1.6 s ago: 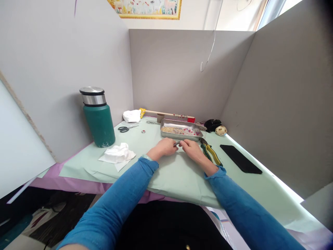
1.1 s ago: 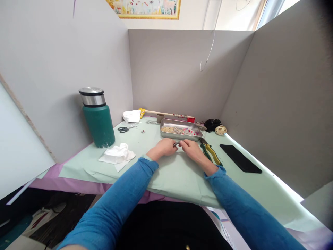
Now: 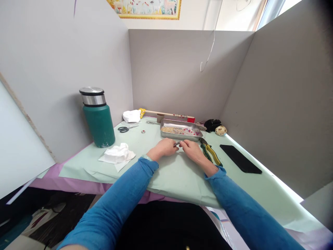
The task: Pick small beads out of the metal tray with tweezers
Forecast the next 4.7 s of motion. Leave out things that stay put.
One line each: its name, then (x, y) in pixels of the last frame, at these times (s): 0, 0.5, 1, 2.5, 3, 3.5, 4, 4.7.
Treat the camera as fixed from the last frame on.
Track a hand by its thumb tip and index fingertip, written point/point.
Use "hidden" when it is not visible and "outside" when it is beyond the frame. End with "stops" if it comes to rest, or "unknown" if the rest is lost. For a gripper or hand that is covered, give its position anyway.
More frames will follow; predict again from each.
left hand: (178, 148)/(175, 150) (178, 149)/(174, 150) (178, 146)/(176, 148) (182, 143)/(177, 148) (182, 145)/(178, 148) (178, 148)/(178, 143) (178, 144)/(178, 145) (181, 144)/(178, 147)
right hand: (182, 142)/(180, 148) (182, 142)/(180, 148) (182, 141)/(181, 147) (183, 137)/(185, 146) (184, 136)/(186, 146) (186, 135)/(186, 142) (186, 135)/(184, 143) (186, 135)/(183, 143)

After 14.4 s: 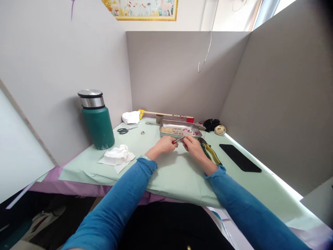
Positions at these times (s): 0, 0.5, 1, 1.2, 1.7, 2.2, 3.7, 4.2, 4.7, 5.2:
small dark-handled pliers: (176, 141) (176, 141) (175, 142) (175, 140) (176, 142) (175, 141) (173, 135) (175, 143) (182, 136) (183, 141)
small beaded wire ornament: hidden hidden hidden hidden hidden hidden (183, 147) (180, 147) (179, 139) (178, 131)
left hand: (177, 144)/(176, 147) (177, 144)/(176, 148) (176, 144)/(176, 147) (175, 143)/(175, 146) (177, 145)/(176, 148) (177, 144)/(175, 147) (177, 141)/(177, 142) (180, 145)/(183, 143) (178, 145)/(181, 133) (178, 132)/(176, 129)
right hand: (184, 139)/(183, 143) (183, 141)/(186, 142) (183, 140)/(184, 142) (183, 140)/(183, 144) (185, 141)/(187, 143) (185, 141)/(186, 143) (181, 139)/(180, 138) (181, 136)/(179, 137) (176, 137)/(174, 140) (186, 134)/(181, 137)

